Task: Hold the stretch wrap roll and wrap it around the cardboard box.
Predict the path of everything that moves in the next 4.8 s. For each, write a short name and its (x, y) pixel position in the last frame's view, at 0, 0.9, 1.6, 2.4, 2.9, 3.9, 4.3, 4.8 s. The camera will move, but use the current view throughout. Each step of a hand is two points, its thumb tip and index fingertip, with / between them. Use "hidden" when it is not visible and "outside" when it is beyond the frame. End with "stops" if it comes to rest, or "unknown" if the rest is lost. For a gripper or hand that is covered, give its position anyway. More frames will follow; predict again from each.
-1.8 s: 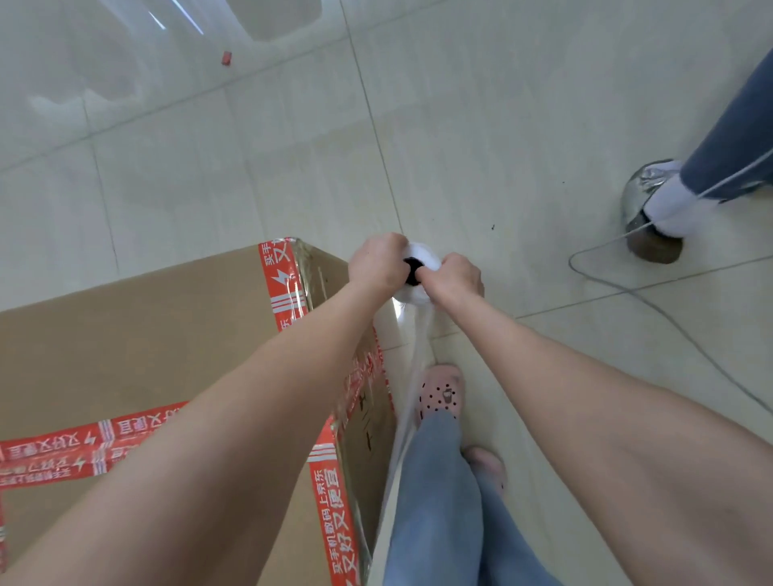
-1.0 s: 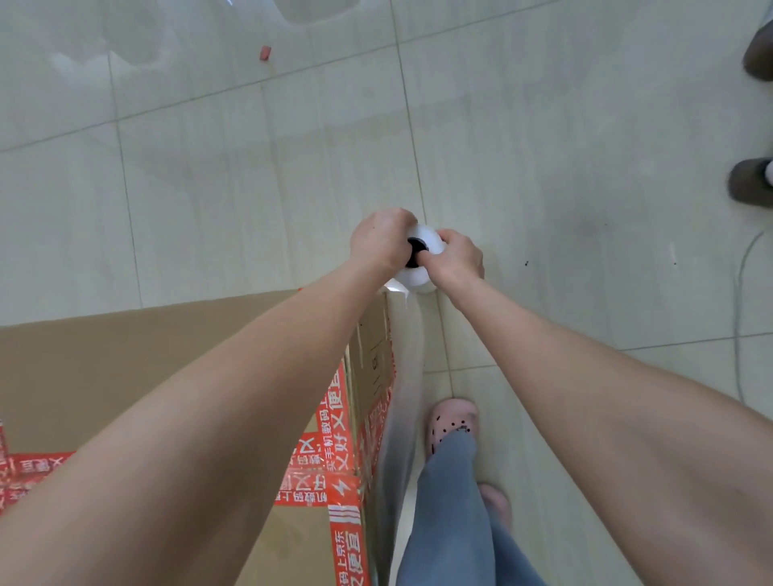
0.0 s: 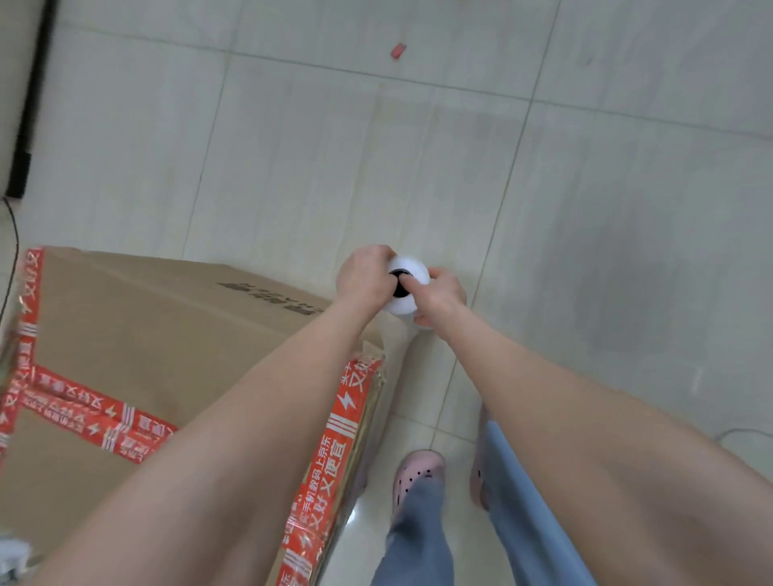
stretch wrap roll: (403, 284) (396, 278) (373, 259) (322, 229) (314, 216) (248, 224) (193, 218) (174, 219)
left hand: (383, 274)/(390, 261) (378, 264)/(389, 251) (357, 264)/(345, 266) (312, 233)/(309, 242) (296, 211)/(300, 208) (220, 224)/(230, 217) (182, 229)/(182, 233) (148, 223)/(159, 224)
right hand: (400, 276)/(416, 276) (403, 268)/(407, 259) (374, 262)/(390, 265) (331, 225)/(333, 221) (318, 215)/(320, 212) (242, 234)/(251, 226) (192, 205)/(194, 194) (173, 204)/(173, 209)

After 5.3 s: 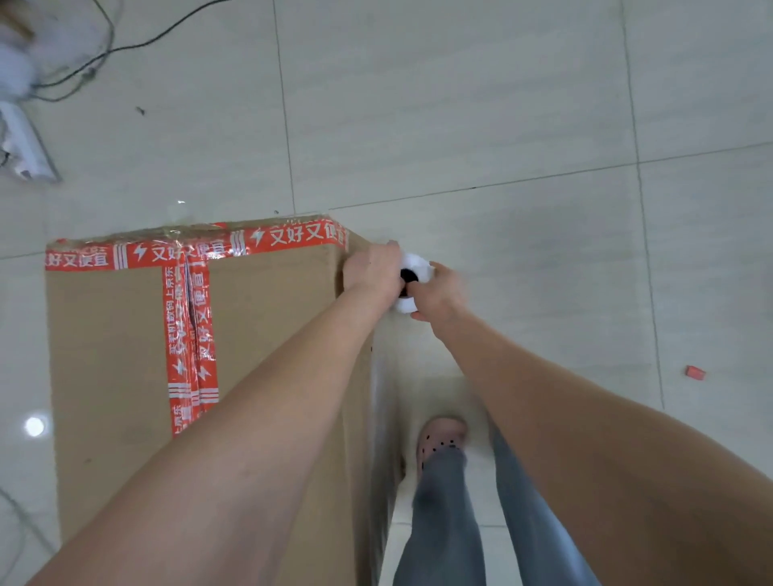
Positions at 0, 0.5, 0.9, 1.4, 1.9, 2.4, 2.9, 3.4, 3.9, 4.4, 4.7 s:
stretch wrap roll: (408, 283) (406, 228) (411, 224) (374, 175) (354, 161) (320, 149) (294, 166) (253, 152) (239, 153) (213, 146) (203, 151)
left hand: (391, 267)/(388, 259) (385, 222)/(382, 227) (405, 185)/(411, 190) (356, 171)/(347, 170) (336, 147)/(339, 147) (305, 151)/(297, 152) (279, 151)/(290, 148) (246, 158)/(236, 164) (214, 151)/(213, 148) (198, 154)/(183, 153) (180, 146)/(181, 144)
right hand: (413, 288)/(410, 279) (417, 221)/(428, 205) (412, 218)/(425, 216) (379, 175)/(401, 170) (365, 153)/(364, 149) (318, 152)/(333, 158) (296, 160)/(299, 153) (255, 140)/(260, 130) (238, 135)/(238, 130) (209, 135)/(220, 126) (199, 139)/(206, 132)

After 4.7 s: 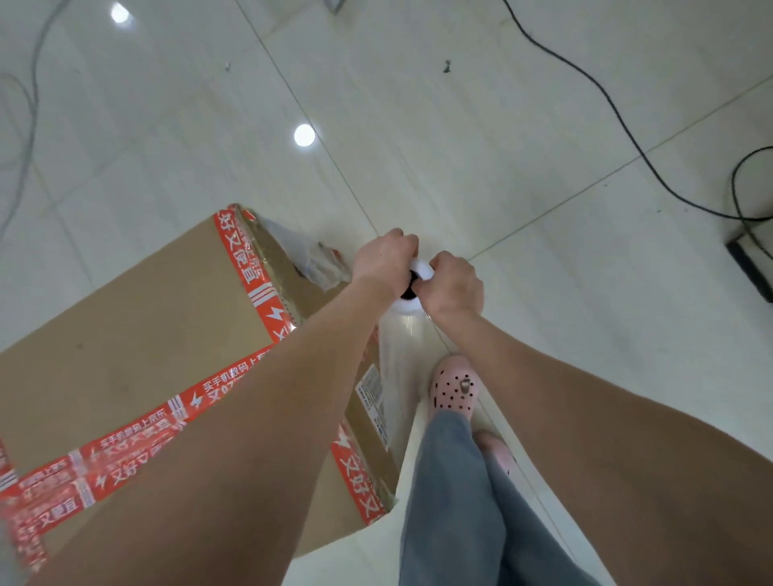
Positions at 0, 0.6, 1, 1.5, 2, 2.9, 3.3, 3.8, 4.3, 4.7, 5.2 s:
stretch wrap roll: (411, 285) (375, 252) (368, 222) (348, 205) (314, 188) (249, 186) (231, 184) (208, 177) (171, 192) (157, 210) (151, 209)
left hand: (403, 264)/(408, 253) (367, 233)/(366, 217) (353, 211)/(347, 204) (332, 195)/(328, 185) (294, 185)/(284, 184) (237, 187)/(228, 188) (217, 178)/(212, 172) (197, 183)/(189, 193) (155, 197)/(151, 201) (142, 214)/(133, 218) (132, 220)/(132, 224)
right hand: (420, 279)/(432, 274) (382, 242)/(398, 233) (374, 203)/(374, 193) (356, 196)/(359, 185) (317, 182)/(337, 176) (247, 172)/(262, 158) (226, 161)/(230, 163) (206, 165)/(213, 152) (162, 171)/(157, 174) (142, 189)/(141, 193) (135, 195)/(136, 200)

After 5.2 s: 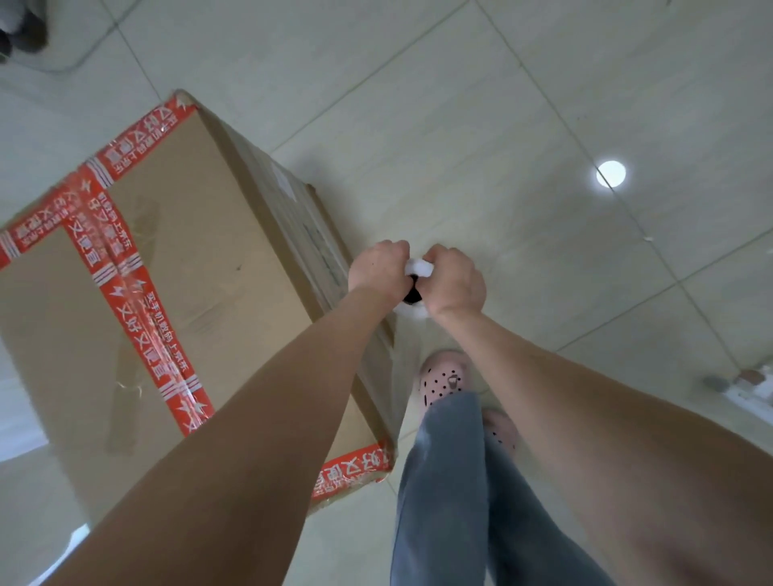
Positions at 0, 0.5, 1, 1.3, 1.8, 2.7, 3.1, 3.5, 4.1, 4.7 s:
stretch wrap roll: (413, 289) (386, 255) (367, 215) (353, 216) (332, 165) (311, 112) (298, 100) (270, 89) (231, 80) (205, 95)
left hand: (399, 270)/(397, 259) (376, 247)/(365, 231) (350, 210)/(339, 208) (343, 196)/(345, 177) (311, 162)/(302, 160) (293, 113)/(281, 115) (278, 85)/(278, 81) (248, 88)/(238, 83) (214, 84)/(204, 83) (188, 87)/(189, 81)
right hand: (428, 271)/(427, 262) (398, 242)/(408, 231) (373, 212)/(395, 206) (360, 198)/(366, 192) (328, 168)/(360, 164) (320, 95)/(320, 83) (308, 74)/(301, 72) (271, 82)/(292, 71) (231, 66)/(232, 48) (205, 71)/(201, 71)

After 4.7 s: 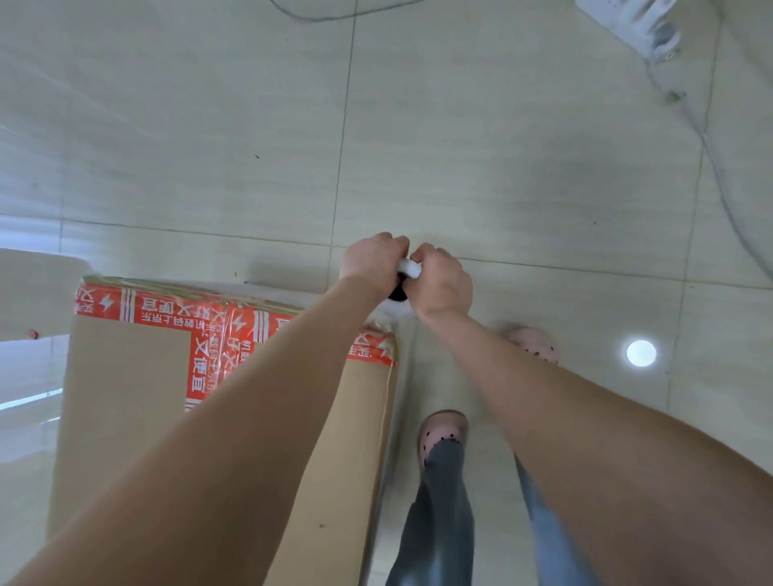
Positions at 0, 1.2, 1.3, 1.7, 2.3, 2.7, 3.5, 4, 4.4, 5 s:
stretch wrap roll: (401, 286) (328, 254) (332, 251) (316, 237) (294, 230) (258, 224) (209, 221) (205, 221) (176, 231) (157, 232)
left hand: (392, 268)/(396, 253) (310, 254)/(295, 247) (311, 248)/(303, 233) (294, 233)/(284, 230) (276, 223)/(271, 212) (241, 226)/(231, 231) (195, 226)/(188, 231) (189, 226)/(182, 217) (155, 233)/(153, 233) (127, 230)/(130, 225)
right hand: (419, 275)/(415, 262) (336, 243)/(344, 227) (336, 240)/(341, 226) (317, 214)/(307, 215) (296, 213)/(293, 207) (254, 206)/(241, 201) (200, 197)/(188, 200) (193, 215)/(194, 212) (166, 213)/(163, 214) (144, 216)/(146, 215)

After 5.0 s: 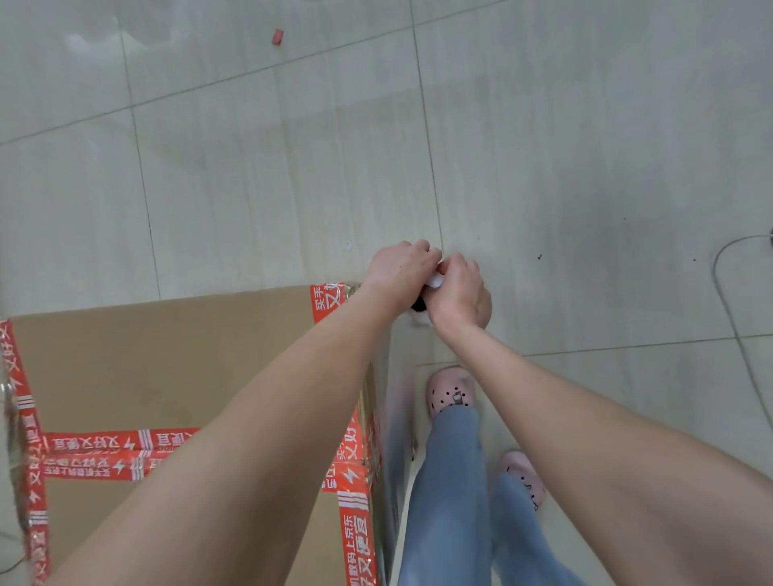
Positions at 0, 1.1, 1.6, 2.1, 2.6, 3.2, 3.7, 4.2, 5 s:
stretch wrap roll: (424, 297) (391, 235) (353, 221) (299, 215) (302, 214) (241, 211) (243, 203) (197, 223) (158, 223)
left hand: (418, 265)/(424, 257) (376, 214)/(373, 210) (341, 214)/(338, 194) (278, 220)/(272, 221) (284, 211)/(286, 197) (229, 220)/(220, 225) (221, 201)/(230, 200) (184, 238)/(187, 239) (139, 229)/(136, 225)
right hand: (438, 278)/(440, 273) (401, 210)/(395, 204) (354, 214)/(359, 201) (301, 212)/(308, 189) (298, 202)/(293, 192) (241, 195)/(245, 184) (242, 188)/(237, 182) (188, 213)/(192, 202) (142, 207)/(139, 212)

